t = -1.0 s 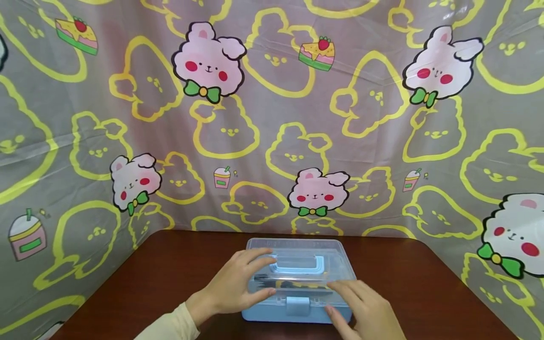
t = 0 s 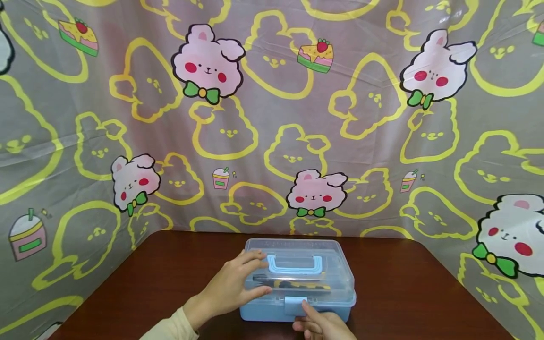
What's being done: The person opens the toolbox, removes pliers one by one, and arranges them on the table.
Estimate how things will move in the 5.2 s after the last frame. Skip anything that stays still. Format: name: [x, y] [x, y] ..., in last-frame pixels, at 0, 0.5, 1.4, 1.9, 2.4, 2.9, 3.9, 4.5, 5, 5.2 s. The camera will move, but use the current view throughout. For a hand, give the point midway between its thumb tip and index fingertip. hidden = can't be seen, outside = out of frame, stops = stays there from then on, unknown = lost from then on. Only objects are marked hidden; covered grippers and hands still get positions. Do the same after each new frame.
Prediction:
left hand: [271, 279] [271, 279] [270, 279] [269, 277] [250, 271] [248, 282] [248, 283] [246, 279] [244, 273] [244, 271]
right hand: [298, 316] [299, 313] [301, 312] [300, 320] [319, 320] [345, 305] [347, 296] [348, 285] [348, 277] [349, 275]

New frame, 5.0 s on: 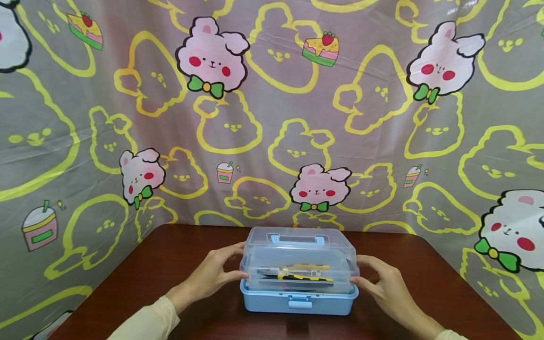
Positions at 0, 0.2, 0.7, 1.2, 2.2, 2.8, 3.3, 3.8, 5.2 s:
blue toolbox with clear lid: [299, 274] [299, 274] [299, 272] [299, 271] [299, 267] stops
left hand: [249, 266] [249, 264] [245, 259] [245, 250] [247, 231] [249, 217] [251, 208] [251, 205] [254, 213]
right hand: [351, 271] [351, 269] [353, 261] [352, 253] [349, 232] [344, 219] [342, 212] [340, 209] [332, 217]

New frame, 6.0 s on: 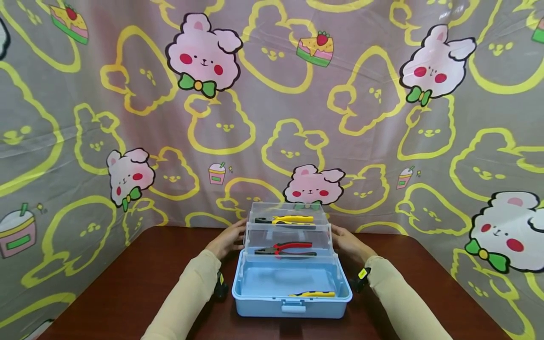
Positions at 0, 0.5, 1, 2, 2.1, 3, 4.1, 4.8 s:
left hand: [248, 223] [249, 227] [246, 228] [246, 244] [247, 249] [251, 274] stops
right hand: [324, 228] [323, 233] [327, 229] [317, 213] [312, 214] [293, 222] [294, 223] [298, 224]

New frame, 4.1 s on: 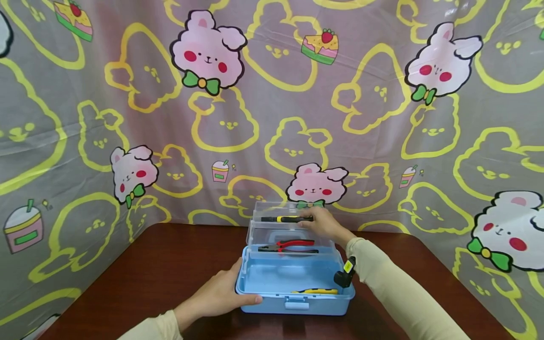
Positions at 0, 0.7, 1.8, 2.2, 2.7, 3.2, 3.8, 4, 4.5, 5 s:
yellow and black pliers: [286, 219] [289, 216] [331, 214] [349, 219] [365, 225] [370, 232] [374, 243] [374, 246] stops
right hand: [297, 222] [301, 222] [342, 223] [361, 229] [376, 236] [381, 242] [384, 252] [385, 254] [389, 254] [389, 258]

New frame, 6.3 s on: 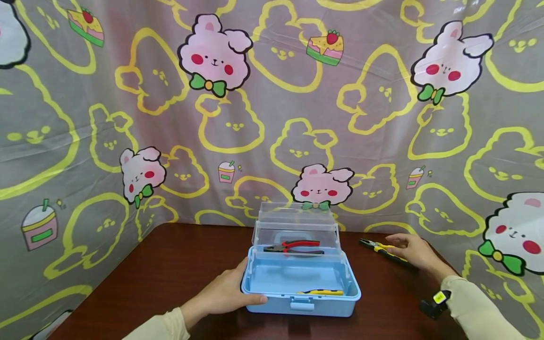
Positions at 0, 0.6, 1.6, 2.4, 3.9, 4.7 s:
right hand: [387, 245] [368, 239] [335, 236] [314, 241] [311, 247] [313, 241]

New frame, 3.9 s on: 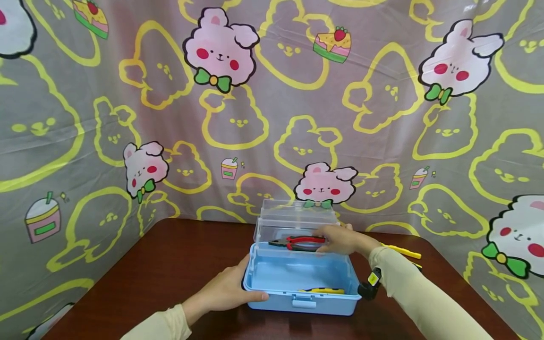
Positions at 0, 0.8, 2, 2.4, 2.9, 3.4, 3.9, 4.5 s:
red and black pliers: [295, 243] [299, 239] [332, 227] [349, 229] [375, 233] [385, 249] [388, 259] [388, 264]
right hand: [314, 245] [316, 240] [352, 231] [371, 233] [397, 242] [407, 257] [408, 269] [410, 273]

